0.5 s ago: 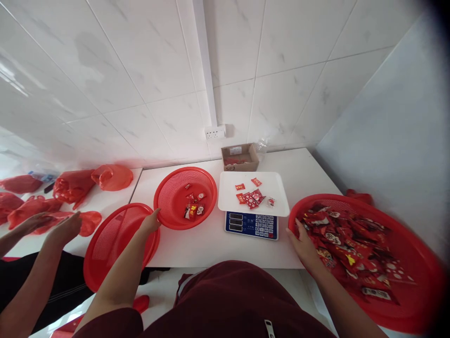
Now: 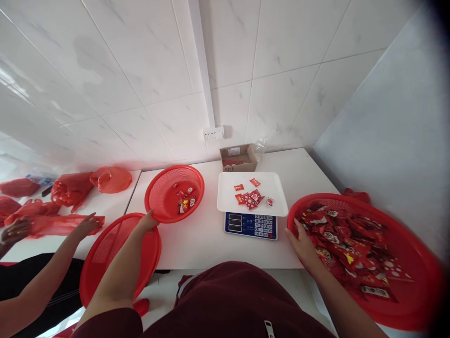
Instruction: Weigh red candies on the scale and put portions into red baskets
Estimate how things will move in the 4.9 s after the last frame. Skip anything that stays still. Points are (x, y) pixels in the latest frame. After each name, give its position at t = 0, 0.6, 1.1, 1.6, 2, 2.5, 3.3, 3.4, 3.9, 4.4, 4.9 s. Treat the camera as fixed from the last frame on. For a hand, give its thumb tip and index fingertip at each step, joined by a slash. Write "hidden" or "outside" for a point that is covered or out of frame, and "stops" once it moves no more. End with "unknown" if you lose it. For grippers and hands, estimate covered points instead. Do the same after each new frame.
red plastic basket: (175, 193) (110, 230) stops
red plastic basket: (121, 260) (151, 247) (172, 234) (178, 212) stops
red white-dotted candy packets: (250, 201) (250, 201) (250, 201) (250, 201) (250, 199) (226, 191) (197, 209) (197, 209) (197, 209) hidden hidden
handful of small red candies: (257, 196) (257, 196) (257, 196) (257, 196) (257, 196) (257, 196) (257, 196) (256, 192) (260, 197) (210, 189) (196, 207)
left hand: (160, 219)/(157, 213) (142, 211)/(139, 205) (212, 220)/(198, 206) (213, 200)/(204, 189) (245, 208)/(251, 199) (220, 193)/(226, 192) (263, 194)/(253, 178) (270, 195)/(261, 180) (269, 199)/(265, 197) (214, 189)/(213, 189) (207, 225)/(204, 210)
right hand: (286, 227)/(291, 218) (286, 227)/(292, 219) (286, 227)/(292, 219) (286, 227)/(291, 218) (286, 226)/(290, 218) (286, 227)/(291, 218) (287, 227)/(290, 219) (287, 227)/(290, 219) (287, 227)/(290, 219) (287, 227)/(292, 219) (300, 236)/(305, 228)

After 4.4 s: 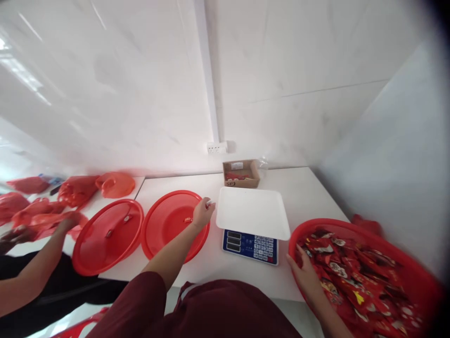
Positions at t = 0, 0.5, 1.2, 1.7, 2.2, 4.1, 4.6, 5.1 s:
handful of small red candies: (209, 204) (193, 221) stops
left hand: (213, 204)/(212, 204) (204, 242)/(202, 225) (223, 242)/(224, 230) (225, 249)/(227, 237) (231, 255)/(235, 245) (220, 255)/(224, 246) (224, 257)/(228, 248) (223, 260)/(226, 249)
right hand: (288, 254)/(294, 244) (302, 264)/(308, 255) (325, 280)/(320, 277) (303, 265)/(304, 261) unknown

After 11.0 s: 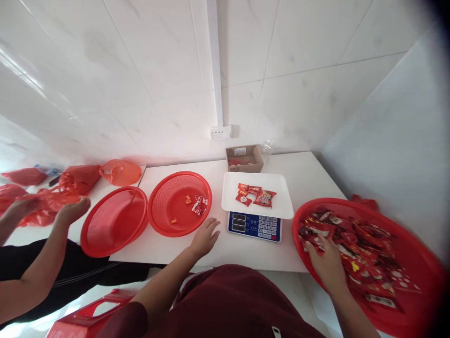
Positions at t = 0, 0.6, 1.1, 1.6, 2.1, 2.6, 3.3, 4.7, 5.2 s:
red plastic basket: (115, 221) (112, 225) (126, 250) (153, 233) (180, 216) stops
red plastic basket: (179, 204) (180, 205) (168, 182) (139, 183) stops
large red candy packet: (265, 198) (265, 198) (265, 198) (265, 198) (265, 198) (265, 198) (265, 198) (192, 197) (189, 203)
small red candy packets: (250, 191) (250, 191) (250, 191) (250, 191) (250, 191) (241, 189) (195, 197) hidden (173, 218)
left hand: (216, 231)/(220, 222) (156, 216)/(152, 213) (159, 204)/(155, 203) unknown
right hand: (307, 241)/(313, 233) (291, 242)/(294, 236) (291, 242)/(295, 235) (292, 241)/(295, 234) (290, 240)/(295, 233) (292, 240)/(296, 233) (292, 241)/(297, 234) (299, 238)/(298, 233) unknown

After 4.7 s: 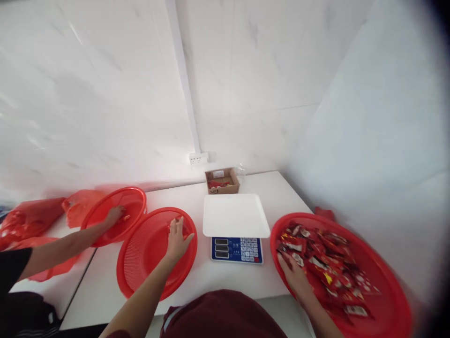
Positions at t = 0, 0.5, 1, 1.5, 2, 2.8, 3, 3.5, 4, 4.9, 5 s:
dark red and orange candy packets: hidden hidden hidden hidden (321, 271) (319, 255) (284, 236) (239, 224) stops
left hand: (191, 234)/(185, 218) (200, 243)/(195, 226) (208, 243)/(203, 227) (214, 253)/(210, 235) (219, 261)/(215, 241) (214, 265)/(212, 246) (212, 266)/(210, 247) (203, 269)/(201, 250) (206, 267)/(205, 249) (213, 265)/(211, 248) (213, 265)/(212, 248)

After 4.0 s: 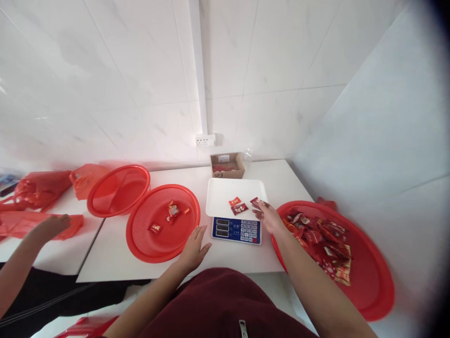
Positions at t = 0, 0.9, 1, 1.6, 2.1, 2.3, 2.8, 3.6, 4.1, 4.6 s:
red and yellow candy packets: hidden (323, 250) (326, 249) (265, 205) (225, 204) stops
small orange-red candy: hidden hidden hidden hidden hidden hidden (302, 253) (271, 220) (251, 212) (251, 212)
left hand: (208, 242)/(207, 227) (214, 241)/(213, 226) (214, 241)/(214, 226) (211, 245)/(211, 229) (203, 249)/(202, 233) (207, 249)/(207, 232) (214, 249)/(213, 232) (211, 248)/(210, 232) (205, 245)/(204, 228) (176, 241)/(167, 231)
right hand: (255, 202)/(255, 202) (317, 248)/(317, 245) (319, 248)/(320, 245) (264, 205)/(265, 204) (284, 218)/(284, 212) unknown

